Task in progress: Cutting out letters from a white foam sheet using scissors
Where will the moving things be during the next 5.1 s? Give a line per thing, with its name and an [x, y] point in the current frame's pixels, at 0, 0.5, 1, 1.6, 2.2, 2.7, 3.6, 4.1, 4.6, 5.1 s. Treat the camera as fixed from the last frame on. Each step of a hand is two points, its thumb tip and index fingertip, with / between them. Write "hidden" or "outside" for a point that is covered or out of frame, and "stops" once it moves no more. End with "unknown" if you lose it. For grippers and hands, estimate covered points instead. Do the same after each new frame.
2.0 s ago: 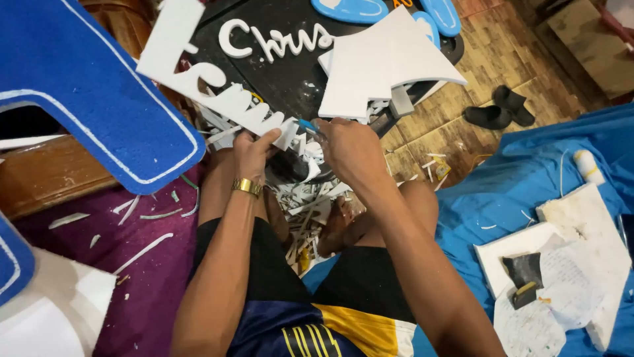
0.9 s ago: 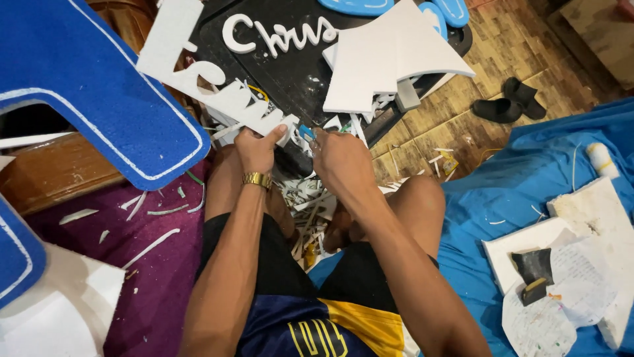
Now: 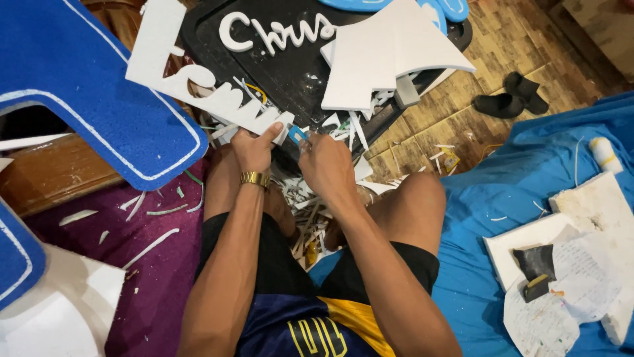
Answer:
white foam strip with partly cut letters: [195, 99] [188, 110] [189, 120] [191, 119] [194, 116] [190, 125] [190, 125] [196, 122] [190, 125] [219, 129]
blue utility knife: [298, 136] [298, 134] [299, 137] [297, 141] [296, 142] [311, 147] [301, 143] [306, 149] [305, 147] [321, 109]
left hand: [278, 127]/[263, 130] [276, 122]/[260, 121] [277, 125]/[255, 119] [276, 128]/[257, 124] [277, 130]/[257, 125] [278, 120]/[259, 118] [277, 125]/[257, 121] [280, 125]/[264, 125] [278, 128]/[258, 124] [304, 139]/[287, 137]
right hand: [306, 147]/[305, 146] [308, 144]/[308, 138] [304, 153]/[308, 142] [302, 153]/[308, 143] [300, 156]/[305, 146] [318, 160]/[319, 153] [311, 148]/[310, 142] [320, 150]/[320, 148] [315, 146]/[313, 146] [313, 124]/[335, 110]

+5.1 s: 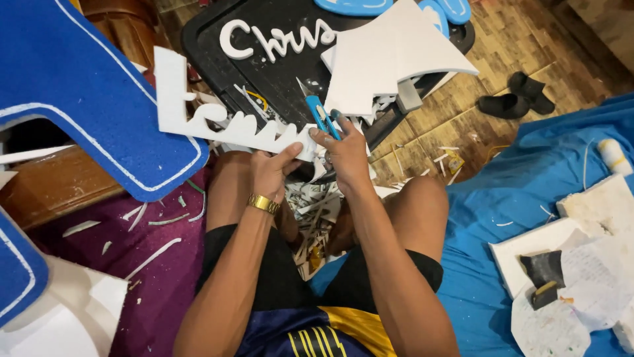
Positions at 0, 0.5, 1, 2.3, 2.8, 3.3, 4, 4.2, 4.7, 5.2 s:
white foam strip with partly cut letters: [220, 136] [212, 139] [229, 126] [227, 94] [227, 93] [226, 93] stops
blue utility knife: [321, 115] [354, 91] [340, 136] [321, 139] [322, 138] [321, 139] [320, 141] [323, 144] [320, 145] [317, 145]
left hand: [305, 145]/[289, 142] [287, 135]/[278, 137] [295, 138]/[287, 135] [282, 138]/[272, 127] stops
right hand: [313, 130]/[336, 116] [335, 104]/[353, 92] [326, 149]/[336, 148] [346, 161]/[329, 137] [344, 154]/[334, 143] [337, 158]/[332, 143] [334, 161]/[330, 145] [332, 163]/[329, 144] [327, 161]/[328, 148] [321, 158]/[323, 147]

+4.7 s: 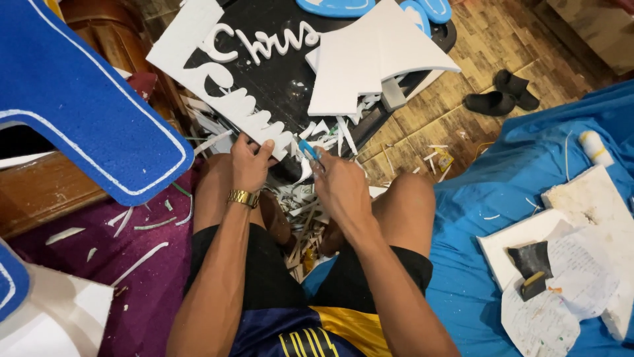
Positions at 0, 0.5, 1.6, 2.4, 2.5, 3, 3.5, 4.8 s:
white foam strip with partly cut letters: [211, 101] [209, 101] [207, 103] [206, 104] [207, 103] [200, 121] [225, 150] [266, 139]
blue utility knife: [308, 150] [304, 150] [303, 150] [302, 151] [301, 150] [328, 141] [345, 141] [390, 105]
left hand: [269, 142]/[259, 134] [269, 141]/[257, 134] [268, 140]/[254, 131] [269, 140]/[255, 132] [268, 140]/[254, 132] [271, 140]/[257, 133] [296, 142]/[283, 146] [342, 199]/[338, 176]
right hand: [315, 166]/[316, 152] [308, 163]/[311, 152] [309, 162]/[312, 154] [309, 162]/[310, 155] [305, 161]/[307, 156] [312, 156]/[329, 147] [329, 142]/[334, 146] [364, 116]/[376, 115]

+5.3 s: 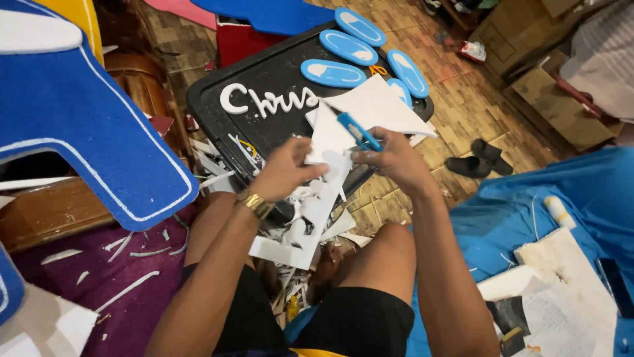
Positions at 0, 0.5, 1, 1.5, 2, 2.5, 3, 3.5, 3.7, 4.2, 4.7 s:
white foam strip with partly cut letters: [315, 210] [307, 221] [304, 218] [304, 216] [303, 218] [302, 218] [304, 219] [312, 225] [307, 224] [308, 227] [307, 219]
blue utility knife: [359, 132] [351, 168] [330, 171] [327, 172] [323, 174] [320, 174] [325, 177] [334, 168] [327, 178] [337, 170] [328, 157]
left hand: [327, 171]/[309, 142] [309, 173]/[306, 167] [308, 173]/[305, 167] [307, 174]/[305, 168] [305, 176]/[304, 169] [306, 176]/[304, 169] [307, 175]/[304, 170] [300, 176]/[297, 170] [305, 180]/[298, 170] [304, 176]/[299, 171] [311, 181]/[307, 177]
right hand: [354, 158]/[362, 148] [351, 183]/[353, 163] [350, 194]/[332, 166] [349, 194]/[332, 169] [342, 191]/[329, 173] [337, 195]/[327, 174] [340, 195]/[334, 178] [347, 189]/[342, 167] [338, 195]/[334, 175] [327, 184]/[340, 176] [322, 164]/[331, 165]

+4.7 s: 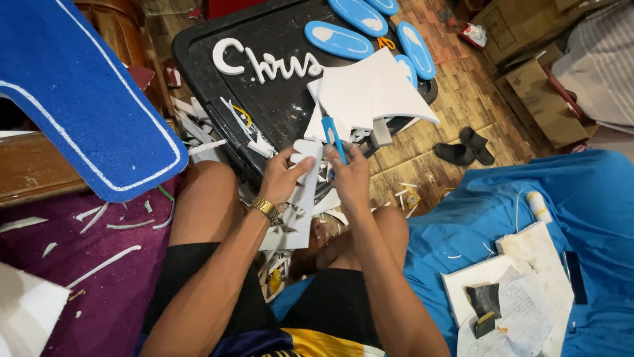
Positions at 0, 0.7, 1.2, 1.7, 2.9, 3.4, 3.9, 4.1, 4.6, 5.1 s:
blue utility knife: [333, 137] [334, 159] [329, 155] [329, 156] [328, 164] [326, 163] stops
right hand: [326, 145]/[334, 146] [342, 176]/[338, 157] [343, 178]/[336, 156] [341, 179]/[336, 161] [336, 174]/[335, 167] [339, 164]/[339, 162] [336, 164]/[337, 164] [336, 165]/[333, 167] [333, 165]/[332, 165] [331, 163]/[332, 164]

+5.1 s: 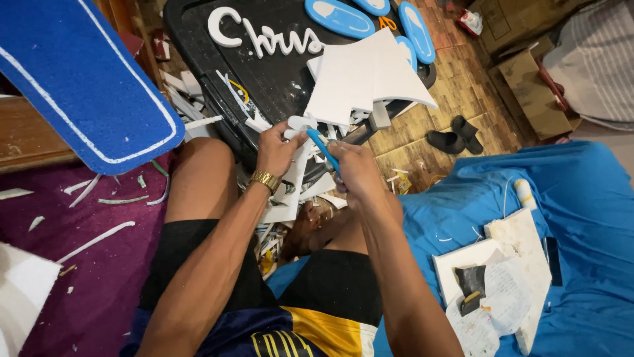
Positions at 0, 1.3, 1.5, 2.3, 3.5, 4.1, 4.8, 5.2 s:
blue utility knife: [323, 148] [336, 150] [335, 149] [333, 149] [333, 150] [328, 146] [321, 141] [325, 141]
right hand: [331, 143]/[330, 144] [345, 145]/[345, 144] [343, 143]/[343, 144] [342, 146]/[345, 145] [341, 169]/[338, 151] [336, 174]/[335, 152] [333, 161]/[330, 144] [338, 156]/[336, 149]

